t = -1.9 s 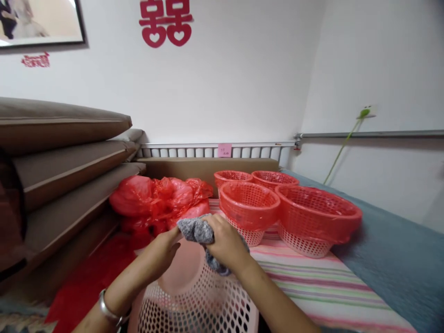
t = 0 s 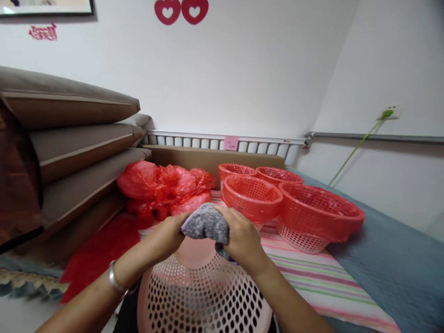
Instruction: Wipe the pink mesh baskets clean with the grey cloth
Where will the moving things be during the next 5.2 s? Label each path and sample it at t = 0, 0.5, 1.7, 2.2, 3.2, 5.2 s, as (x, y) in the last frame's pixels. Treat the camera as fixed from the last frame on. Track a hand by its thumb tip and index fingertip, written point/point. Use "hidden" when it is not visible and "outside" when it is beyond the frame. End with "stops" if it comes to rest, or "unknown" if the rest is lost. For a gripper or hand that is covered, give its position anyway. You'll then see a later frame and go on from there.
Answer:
pink mesh basket: (203, 287) (203, 272) (213, 264) (211, 266) (217, 248) (209, 265)
grey cloth: (209, 228) (246, 256) (249, 307) (270, 267) hidden hidden
left hand: (192, 228)/(204, 219) (186, 227)/(194, 213) (191, 238)/(201, 223) (185, 232)/(187, 216) (183, 241)/(186, 220) (174, 246)/(174, 234)
right hand: (225, 232)/(214, 208) (248, 252)/(253, 234) (254, 290)/(260, 279) (269, 258)/(272, 237) unknown

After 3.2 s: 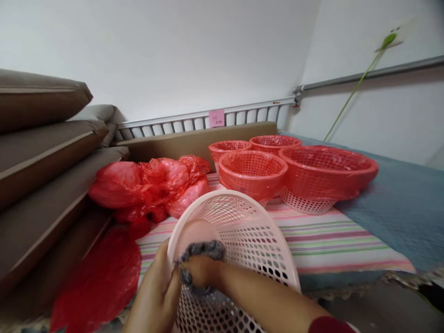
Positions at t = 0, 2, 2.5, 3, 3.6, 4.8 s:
pink mesh basket: (229, 259) (224, 284) (229, 273) (217, 287) (191, 311) (193, 245)
grey cloth: hidden hidden (176, 302) (201, 312) (202, 319) (183, 279)
left hand: (182, 264)/(180, 231) (170, 275)/(170, 250) (171, 279)/(164, 251) (162, 319)/(155, 281) outside/(137, 331) (172, 282)/(171, 265)

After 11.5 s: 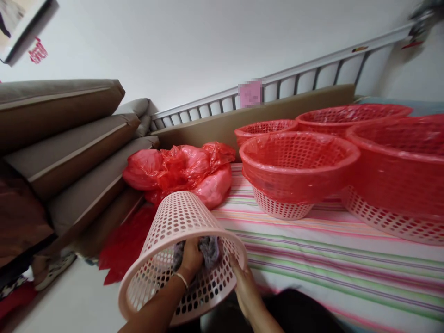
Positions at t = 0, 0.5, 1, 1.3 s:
pink mesh basket: (182, 254) (185, 248) (188, 246) (193, 245)
grey cloth: (203, 252) (205, 257) (191, 234) (213, 255)
left hand: (203, 245)/(204, 237) (203, 239)/(202, 236) (205, 218)/(203, 214) (216, 254)/(223, 249)
right hand: (231, 254)/(227, 245) (229, 259)/(224, 252) (240, 249)/(237, 241) (241, 251)/(235, 244)

